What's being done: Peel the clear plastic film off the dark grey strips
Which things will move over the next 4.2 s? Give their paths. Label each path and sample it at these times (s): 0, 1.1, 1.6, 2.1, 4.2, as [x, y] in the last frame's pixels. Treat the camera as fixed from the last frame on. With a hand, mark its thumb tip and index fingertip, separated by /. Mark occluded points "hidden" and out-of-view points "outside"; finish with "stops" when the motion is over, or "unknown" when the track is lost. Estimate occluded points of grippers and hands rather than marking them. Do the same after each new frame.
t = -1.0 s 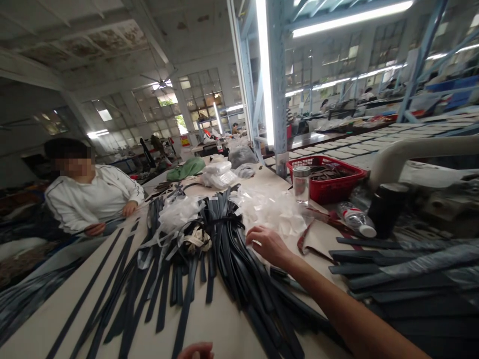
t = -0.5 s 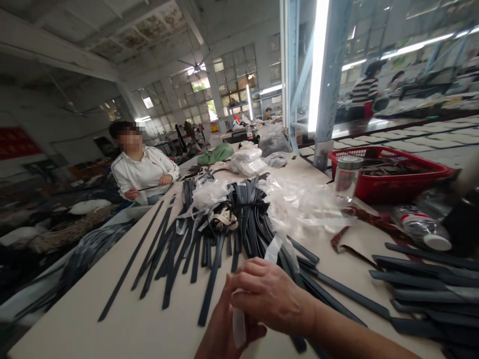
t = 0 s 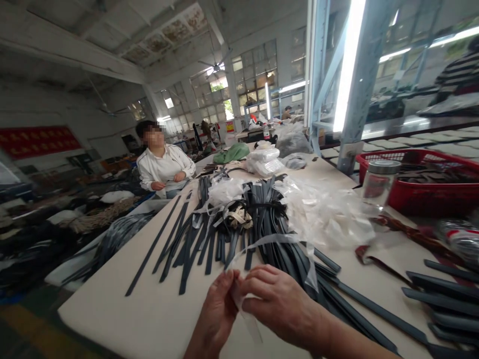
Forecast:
clear plastic film sleeve: [258, 244] [266, 259] [273, 244] [269, 259] [159, 306]
left hand: [234, 272]/[236, 274] [253, 311]/[260, 312] unknown
right hand: [246, 302]/[249, 309] [269, 237]/[259, 250] [261, 251]/[273, 266] [261, 254]/[274, 268] [271, 249]/[273, 257]

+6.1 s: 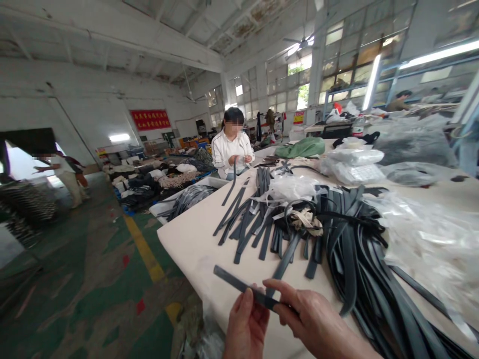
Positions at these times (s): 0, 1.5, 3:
clear plastic film sleeve: [217, 284] [201, 289] [220, 306]
dark grey strip: [263, 298] [254, 310] [247, 310]
left hand: [245, 288]/[247, 285] [248, 305]/[250, 303] [257, 310]/[256, 319]
right hand: [282, 303]/[266, 286] [277, 309]/[264, 294] [274, 325]/[261, 326]

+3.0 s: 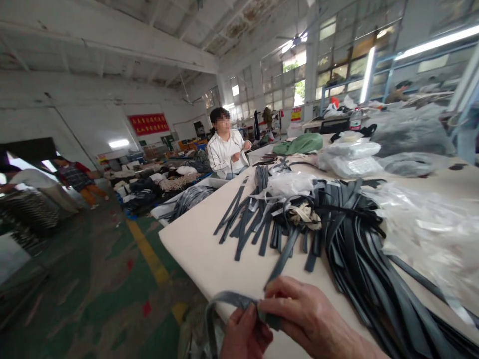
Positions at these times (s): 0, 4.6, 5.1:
left hand: [255, 303]/[256, 312] [202, 240]/[192, 232] unknown

